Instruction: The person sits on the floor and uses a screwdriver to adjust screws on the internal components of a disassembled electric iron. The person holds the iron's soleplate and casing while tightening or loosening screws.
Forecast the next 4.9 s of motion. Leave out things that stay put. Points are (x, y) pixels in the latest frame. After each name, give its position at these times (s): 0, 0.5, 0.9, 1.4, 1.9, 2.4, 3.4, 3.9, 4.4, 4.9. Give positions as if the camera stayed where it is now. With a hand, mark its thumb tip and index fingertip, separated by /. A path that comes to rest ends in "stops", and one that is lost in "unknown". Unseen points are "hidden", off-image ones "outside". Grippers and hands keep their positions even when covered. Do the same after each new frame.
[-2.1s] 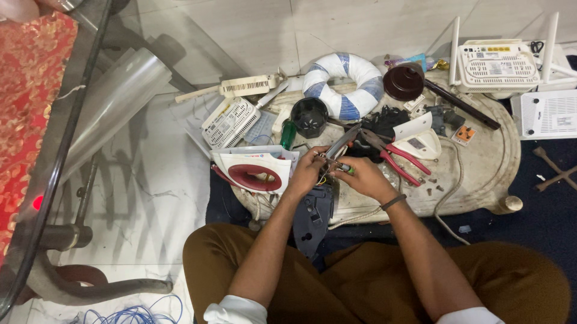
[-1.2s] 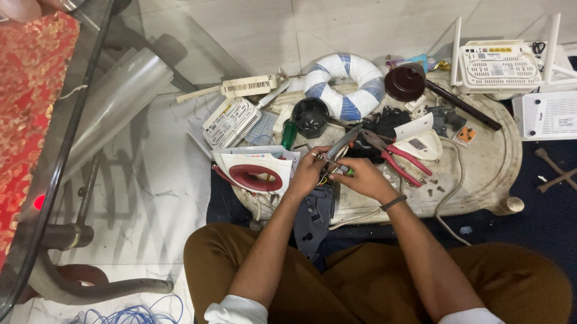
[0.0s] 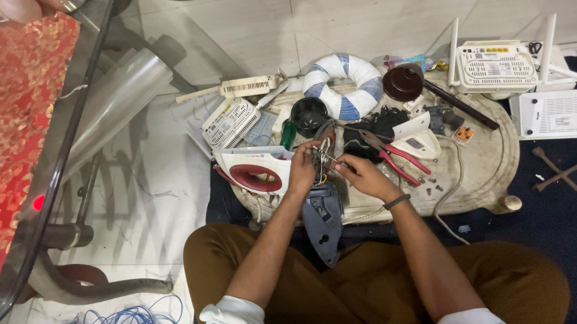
green-handled screwdriver: (341, 164) (345, 164) (346, 163) (345, 164) (354, 151) (350, 157) (348, 156) (349, 169) (347, 180) (343, 189)
left hand: (309, 149)/(318, 144) (318, 156)/(326, 146) (317, 178)/(335, 149) (310, 179)/(329, 163) (310, 165)/(321, 152) (302, 154)/(311, 146) (315, 158)/(319, 142) (308, 155)/(320, 140) (311, 161)/(325, 143) (315, 163)/(324, 137)
right hand: (336, 169)/(336, 166) (340, 169)/(335, 165) (337, 174)/(334, 168) (335, 174)/(331, 167) (352, 157)/(342, 147) (347, 166)/(348, 154) (348, 163)/(353, 151) (347, 173)/(358, 170) (347, 186)/(349, 169) (346, 200)/(346, 180)

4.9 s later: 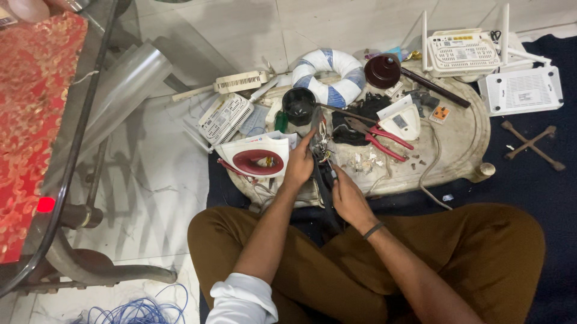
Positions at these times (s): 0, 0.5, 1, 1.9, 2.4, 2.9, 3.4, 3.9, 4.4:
left hand: (306, 152)/(313, 128) (307, 152)/(312, 128) (305, 151)/(310, 126) (303, 152)/(311, 132) (314, 154)/(313, 140) (312, 158)/(312, 144) stops
right hand: (336, 182)/(335, 164) (335, 183)/(335, 166) (335, 183)/(335, 167) (333, 184)/(333, 167) (333, 182)/(331, 167) (328, 186)/(332, 170) (330, 185)/(331, 171) (330, 184)/(330, 172) (329, 181)/(327, 175)

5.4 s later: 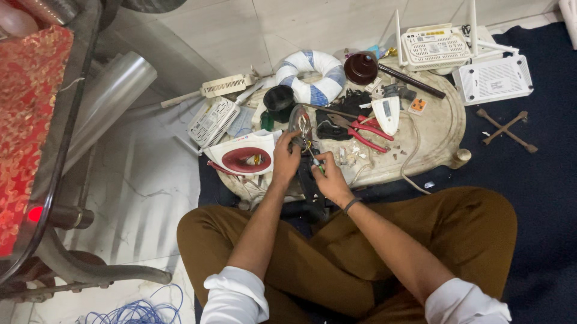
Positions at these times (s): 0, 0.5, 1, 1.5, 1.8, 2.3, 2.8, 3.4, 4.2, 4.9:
right hand: (314, 166)/(319, 158) (314, 166)/(319, 158) (318, 164)/(320, 170) (313, 167)/(322, 163) (316, 166)/(320, 166) (316, 167)/(322, 163) (315, 168)/(321, 165) (314, 168)/(321, 163) (316, 165)/(307, 167) (316, 165)/(308, 170)

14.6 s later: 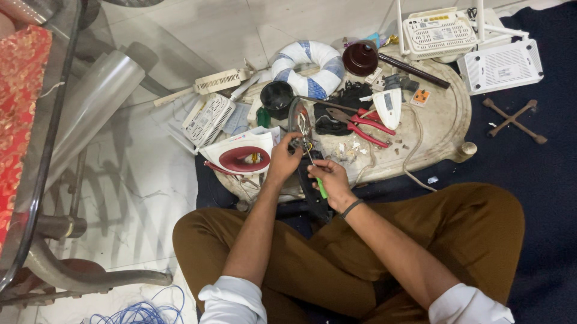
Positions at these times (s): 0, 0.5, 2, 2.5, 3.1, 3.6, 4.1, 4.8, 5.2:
green-handled screwdriver: (316, 174) (316, 172) (329, 162) (322, 138) (328, 135) (329, 134) (327, 134) (330, 138) (321, 144)
right hand: (309, 168)/(312, 163) (314, 164)/(307, 165) (319, 156)/(318, 157) (320, 128)/(314, 128) (325, 131)/(324, 132) (328, 130)/(324, 132) (323, 131)/(323, 133) (321, 134)/(319, 134) (307, 144)/(307, 136)

